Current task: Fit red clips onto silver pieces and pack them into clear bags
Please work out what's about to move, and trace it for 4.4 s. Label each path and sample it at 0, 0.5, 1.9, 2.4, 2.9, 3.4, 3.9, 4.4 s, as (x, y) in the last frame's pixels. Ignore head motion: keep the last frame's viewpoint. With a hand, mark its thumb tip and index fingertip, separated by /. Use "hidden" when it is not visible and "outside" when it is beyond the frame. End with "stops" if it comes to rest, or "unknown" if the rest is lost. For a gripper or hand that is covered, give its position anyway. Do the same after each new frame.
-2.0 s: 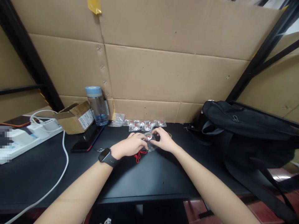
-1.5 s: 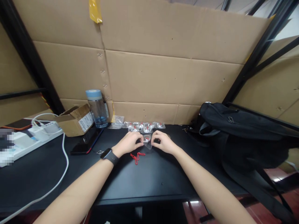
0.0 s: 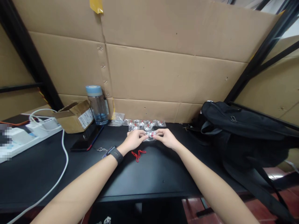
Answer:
clear bag of silver pieces: (150, 136) (151, 136) (157, 127) stops
round silver piece: hidden hidden (166, 134) (151, 131) (150, 132) stops
red clip: (143, 152) (143, 152) (148, 143) (148, 133) stops
left hand: (149, 137)/(147, 137) (149, 137)/(146, 140) (148, 142)/(146, 143) (148, 135)/(149, 134) stops
right hand: (153, 138)/(153, 137) (152, 138)/(154, 138) (166, 138)/(164, 132) (152, 138)/(150, 129) (152, 140)/(152, 128) (149, 140)/(150, 130) stops

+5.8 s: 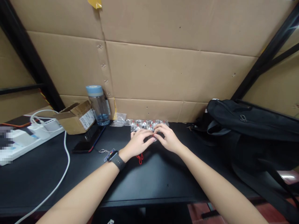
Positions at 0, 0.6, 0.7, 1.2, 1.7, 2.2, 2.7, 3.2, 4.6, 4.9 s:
round silver piece: (155, 137) (154, 145) stops
round silver piece: hidden hidden (168, 135) (169, 136) (160, 131) (150, 133) (150, 133) (149, 134) (148, 155) (148, 155)
red clip: (155, 136) (157, 143) stops
red clip: (142, 156) (142, 156) (143, 156) (148, 143) (150, 137) (149, 132) (149, 131) (150, 133) (147, 151) (147, 151)
red clip: (138, 157) (138, 157) (138, 157) (138, 157) (138, 157) (138, 157) (138, 157) (138, 157) (136, 144) (135, 145)
left hand: (154, 138)/(156, 135) (144, 154)/(146, 154) (145, 156)/(147, 156) (147, 142)/(147, 143) (151, 136)/(150, 138) (151, 133)/(151, 135) (150, 133)/(151, 134) (153, 134)/(152, 138) (136, 144)/(136, 142) (119, 128)/(121, 125)
right hand: (155, 135)/(154, 136) (159, 139)/(158, 139) (166, 138)/(161, 134) (171, 139)/(166, 135) (162, 136)/(159, 128) (153, 141)/(151, 132) (151, 141)/(152, 133) (155, 136)/(153, 135) (164, 139)/(160, 136) (159, 143)/(155, 138)

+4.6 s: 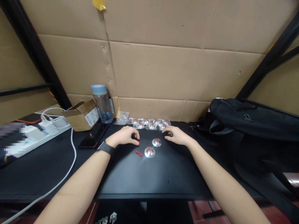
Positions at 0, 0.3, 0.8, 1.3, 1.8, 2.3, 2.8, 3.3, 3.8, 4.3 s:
round silver piece: (156, 142) (156, 142) (157, 143) (157, 143) (159, 143) (158, 139) (167, 125) (156, 130) (154, 131) (162, 129)
round silver piece: (149, 152) (149, 152) (149, 152) (149, 152) (150, 152) (150, 135) (144, 127) (150, 130) (152, 131) (160, 129)
red clip: (149, 149) (149, 149) (149, 149) (149, 149) (150, 149) (148, 132) hidden hidden hidden hidden
small clear plastic bag: (123, 116) (123, 116) (129, 116) (144, 124) (147, 126) (147, 126) (147, 126) (146, 127) stops
small clear plastic bag: (121, 121) (121, 121) (128, 119) (144, 127) stops
left hand: (138, 142)/(138, 140) (122, 126)/(123, 123) (131, 120)/(130, 122) (147, 134)/(147, 128) (151, 148)/(152, 152) (149, 133)/(147, 135) (147, 126)/(146, 128) (151, 130)/(150, 132) (150, 131)/(150, 132) (140, 134)/(141, 134)
right hand: (166, 137)/(162, 134) (160, 141)/(156, 137) (157, 141)/(154, 138) (156, 144)/(154, 144) (161, 141)/(160, 143) (158, 136)/(159, 138) (166, 122)/(166, 124) (154, 131)/(155, 132) (154, 132)/(153, 126) (158, 131)/(158, 123)

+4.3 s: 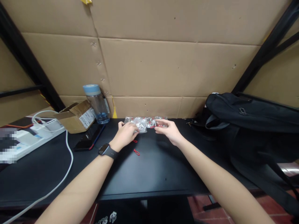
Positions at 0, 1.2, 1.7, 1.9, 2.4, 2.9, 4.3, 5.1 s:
round silver piece: (157, 126) (168, 139) (164, 137) (163, 138) (158, 134) (151, 132) (151, 135) (150, 131)
round silver piece: (156, 126) (167, 139) (163, 138) (162, 138) (157, 135) (150, 133) (150, 135) (150, 131)
small clear plastic bag: (140, 127) (156, 135) (155, 135) (154, 135) (153, 134) (150, 134) (150, 134) (149, 131)
left hand: (137, 132)/(138, 133) (155, 148)/(160, 145) (155, 152)/(161, 147) (155, 152)/(161, 148) (153, 151)/(161, 147) (149, 151)/(157, 150) (145, 137)/(148, 132) (148, 133)/(147, 134)
right hand: (154, 128)/(155, 121) (168, 148)/(165, 140) (163, 146)/(164, 138) (162, 146)/(164, 139) (161, 139)/(162, 133) (154, 135)/(156, 131) (157, 137)/(153, 131) (154, 129)/(152, 131)

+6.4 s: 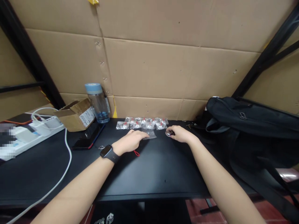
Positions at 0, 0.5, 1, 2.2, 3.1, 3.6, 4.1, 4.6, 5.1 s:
round silver piece: (169, 133) (168, 133) (169, 135) (150, 130) (149, 131) (153, 139) (154, 146) stops
red clip: hidden (137, 140) (142, 134) (148, 129) (151, 131) (152, 138) (155, 144) stops
red clip: (136, 153) (136, 153) (136, 153) (136, 153) (136, 153) (136, 153) (136, 154) (143, 143) (143, 131)
left hand: (138, 139)/(151, 138) (135, 140)/(135, 142) (142, 136)/(142, 137) (148, 129)/(149, 131) (152, 132)/(150, 137) (151, 139)/(154, 139) (138, 159)/(138, 154) (144, 142)/(143, 144) (145, 133)/(144, 133)
right hand: (172, 136)/(166, 133) (169, 137)/(166, 132) (173, 141)/(165, 134) (150, 137)/(151, 127) (154, 133)/(152, 133) (155, 135)/(154, 137) (165, 141)/(161, 138) (169, 140)/(166, 135) (170, 138)/(163, 132)

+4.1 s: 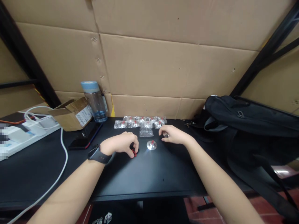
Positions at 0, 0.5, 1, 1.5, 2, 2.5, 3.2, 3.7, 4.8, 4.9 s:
round silver piece: (165, 134) (167, 135) (166, 132) (150, 129) (147, 129) (147, 130) (148, 129) (146, 133) (160, 141) (160, 141)
red clip: (135, 153) (141, 142) (141, 130) (146, 129) (146, 130) (145, 130) (147, 129) (147, 130) (161, 139) (162, 138)
left hand: (136, 159)/(136, 154) (143, 142)/(141, 143) (143, 132)/(142, 132) (148, 129)/(147, 130) (147, 131)/(147, 132) (144, 131)/(145, 132) (147, 130)/(147, 131) (149, 133)/(148, 137) (154, 143)/(154, 146) (153, 142)/(152, 146)
right hand: (163, 140)/(160, 137) (168, 139)/(165, 134) (169, 137)/(162, 132) (149, 137)/(150, 127) (147, 138)/(150, 128) (146, 139)/(150, 130) (148, 137)/(150, 131) (151, 133)/(149, 134) (164, 136)/(160, 138) (165, 139)/(161, 140)

